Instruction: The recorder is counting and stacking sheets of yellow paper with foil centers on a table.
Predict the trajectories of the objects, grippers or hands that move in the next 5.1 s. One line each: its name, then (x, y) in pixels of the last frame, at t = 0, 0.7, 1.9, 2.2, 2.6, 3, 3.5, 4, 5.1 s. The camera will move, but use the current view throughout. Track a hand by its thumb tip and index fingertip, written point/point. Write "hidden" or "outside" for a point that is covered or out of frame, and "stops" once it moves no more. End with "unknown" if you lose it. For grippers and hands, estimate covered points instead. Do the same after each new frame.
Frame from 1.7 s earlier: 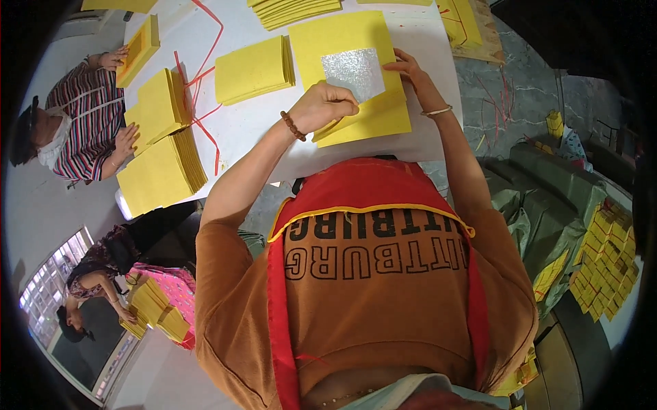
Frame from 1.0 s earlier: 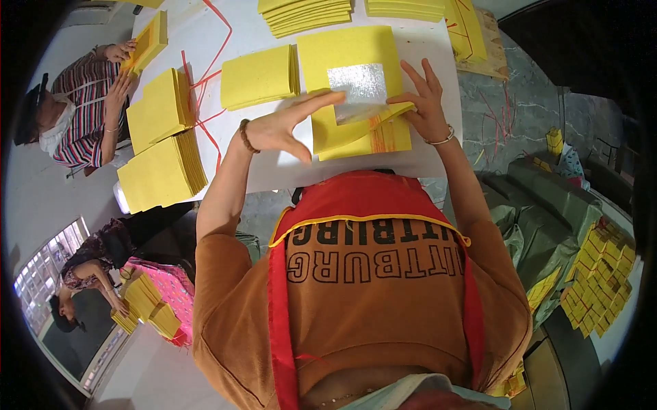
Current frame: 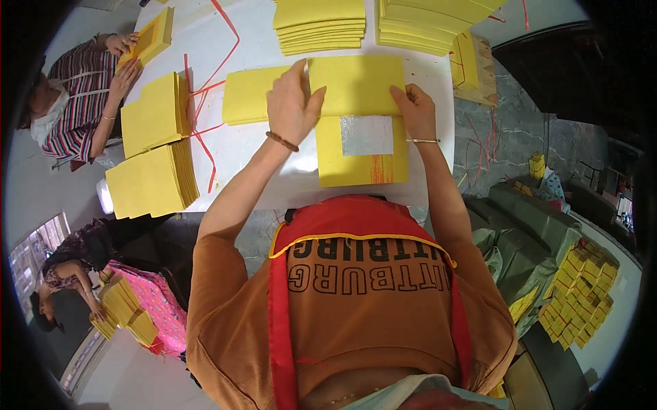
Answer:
yellow foil-centered paper bundle: (356, 86) (357, 88) (267, 90) (265, 90) stops
yellow foil-centered paper bundle: (361, 147) (361, 147) (361, 147) (361, 147) (361, 140) (367, 138) (367, 135) (372, 137) (372, 139)
left hand: (319, 86)/(310, 67) (358, 128)/(369, 98) (279, 120)/(274, 93) (277, 122)/(277, 93) (357, 178)/(363, 160) (358, 159)/(358, 152) (358, 180)/(373, 168) (357, 167)/(369, 161) (354, 184)/(365, 135)
right hand: (392, 89)/(395, 97) (390, 104)/(397, 89) (394, 120)/(403, 95) (399, 120)/(409, 92) (390, 132)/(391, 118) (391, 130)/(391, 120) (394, 126)/(389, 117) (411, 116)/(390, 116) (385, 143)/(385, 121)

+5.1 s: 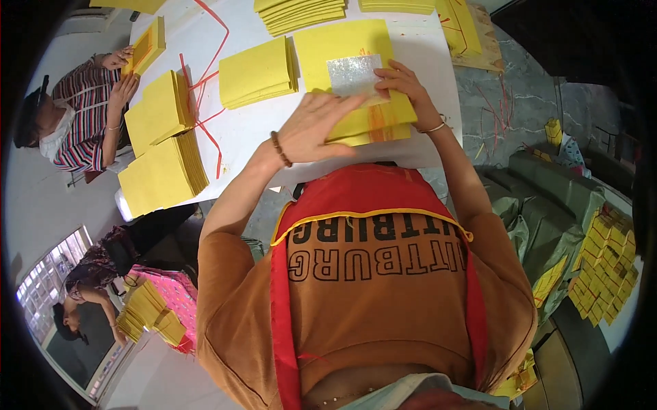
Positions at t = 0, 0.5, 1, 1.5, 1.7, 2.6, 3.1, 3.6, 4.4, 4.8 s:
yellow foil-centered paper bundle: (350, 79) (354, 80) (352, 69) (353, 68) (351, 69) (352, 70) (256, 57) (261, 73) (252, 67) (252, 67)
yellow foil-centered paper bundle: hidden hidden (363, 126) (363, 126) (363, 126) (363, 126) (363, 126) (363, 126) (353, 83) (350, 81)
left hand: (355, 146)/(359, 95) (318, 114)/(329, 96) (320, 86)/(307, 96) (325, 78)/(312, 50) (361, 98)/(365, 64) (361, 99)/(371, 72) (249, 76)/(258, 52) (260, 101)/(268, 71) (347, 145)/(359, 118) (355, 131)/(353, 127)
right hand: (385, 105)/(380, 81) (399, 100)/(387, 88) (386, 81)/(386, 65) (386, 80)/(387, 71) (384, 81)/(387, 72) (400, 84)/(399, 68) (399, 92)/(403, 69) (397, 94)/(400, 75) (391, 100)/(391, 82) (391, 99)/(390, 82)

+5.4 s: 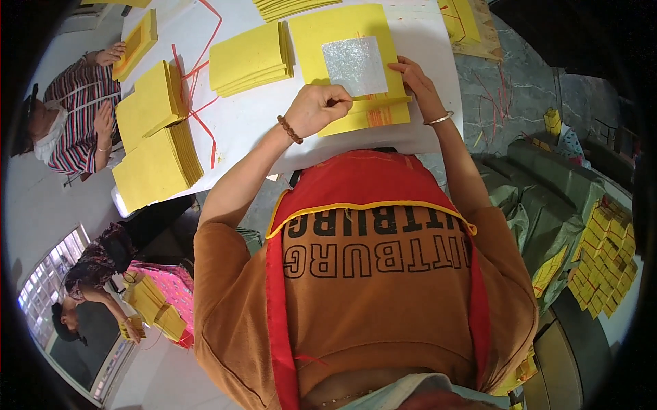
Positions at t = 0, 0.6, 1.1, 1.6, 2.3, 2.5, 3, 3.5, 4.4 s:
yellow foil-centered paper bundle: (347, 64) (347, 57) (347, 40) (346, 38) (351, 68) (352, 56) (346, 52) stops
left hand: (344, 107)/(345, 106) (325, 97)/(327, 78) (316, 53)/(309, 58) (316, 50)/(304, 61) (316, 96)/(314, 89) (315, 78)/(308, 83) (312, 65)/(305, 66) (368, 73)/(349, 31) (367, 87)/(360, 57)
right hand: (401, 74)/(390, 64) (387, 81)/(383, 66) (380, 43)/(384, 34) (380, 48)/(383, 38) (399, 88)/(401, 74) (394, 74)/(398, 53) (385, 60)/(392, 45) (380, 66)/(389, 48) (398, 62)/(397, 52)

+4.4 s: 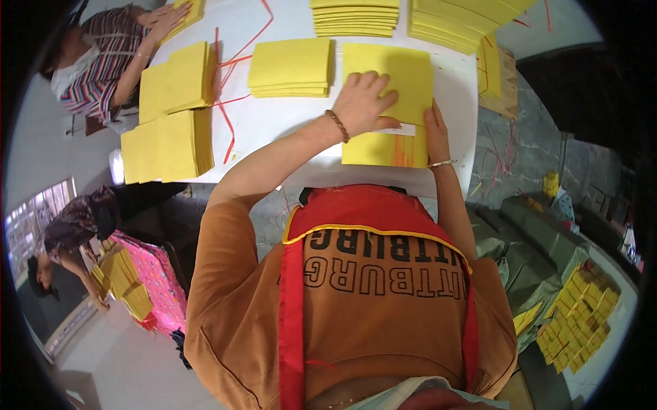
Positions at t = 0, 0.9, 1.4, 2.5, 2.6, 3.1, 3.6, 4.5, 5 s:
yellow foil-centered paper bundle: (387, 92) (283, 57) (291, 61) (284, 58) stops
yellow foil-centered paper bundle: (384, 147) (384, 147) (384, 147) (388, 108) stops
left hand: (395, 125)/(397, 95) (279, 70)/(295, 51) (289, 91)/(298, 62) (373, 157)/(371, 149) (373, 153)/(371, 148) (367, 143)/(368, 140) (375, 164)/(387, 153) (368, 156)/(395, 149) (363, 147)/(380, 107)
right hand: (427, 108)/(427, 96) (449, 112)/(425, 107) (448, 114)/(434, 106) (423, 125)/(418, 114) (422, 125)/(417, 114) (427, 125)/(421, 113) (416, 149)/(420, 116) (433, 139)/(425, 115) (409, 133)/(412, 108)

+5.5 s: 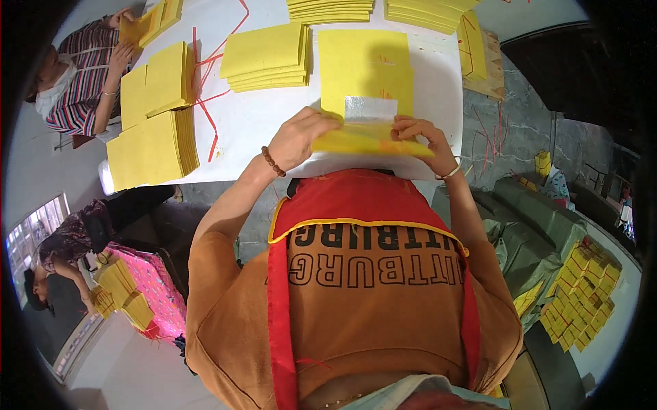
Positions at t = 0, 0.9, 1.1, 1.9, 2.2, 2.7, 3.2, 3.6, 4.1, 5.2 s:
yellow foil-centered paper bundle: (368, 110) (367, 93) (370, 93) (367, 95) (368, 94) (266, 50) stops
yellow foil-centered paper bundle: hidden (374, 136) (374, 136) (374, 136) (374, 136) (374, 136) (374, 136) (374, 136) (372, 91) (370, 86)
left hand: (327, 136)/(345, 125) (331, 95)/(324, 90) (349, 90)/(340, 60) (374, 131)/(379, 96) (365, 116)/(380, 92) (252, 70)/(275, 47) (263, 78)/(277, 45) (339, 128)/(352, 104) (361, 136)/(360, 129) (353, 119)/(352, 118)
right hand: (402, 149)/(398, 141) (403, 105)/(407, 98) (402, 105)/(406, 99) (404, 114)/(407, 100) (426, 108)/(416, 102) (417, 112)/(411, 106) (414, 99)/(411, 91) (405, 105)/(405, 98) (400, 106)/(400, 99) (401, 118)/(399, 101)

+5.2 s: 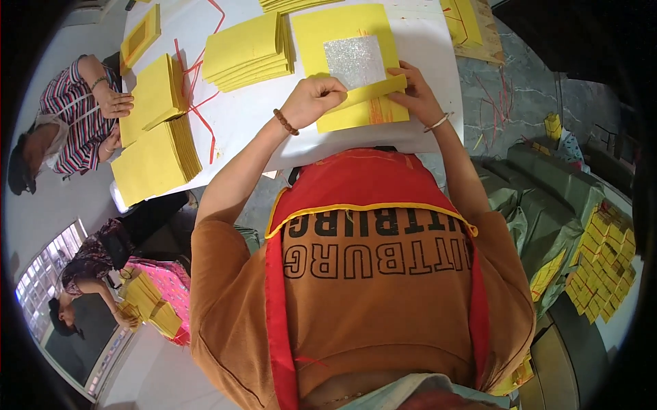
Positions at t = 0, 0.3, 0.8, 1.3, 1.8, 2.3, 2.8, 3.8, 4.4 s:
yellow foil-centered paper bundle: (347, 61) (352, 66) (354, 82) (352, 72) (348, 70) (349, 70) (352, 70) (244, 45) (255, 43)
left hand: (342, 99)/(342, 99) (329, 130)/(340, 94) (317, 114)/(335, 103) (319, 77)/(313, 79) (308, 84)/(296, 63) (360, 93)/(361, 61) (365, 104)/(365, 66) (234, 61)/(247, 36) (263, 77)/(264, 38)
right hand: (393, 91)/(388, 74) (391, 93)/(389, 71) (400, 105)/(396, 94) (386, 76)/(394, 60) (385, 72)/(395, 58) (377, 82)/(396, 51) (390, 82)/(399, 60) (409, 70)/(402, 65) (271, 43)/(284, 30)

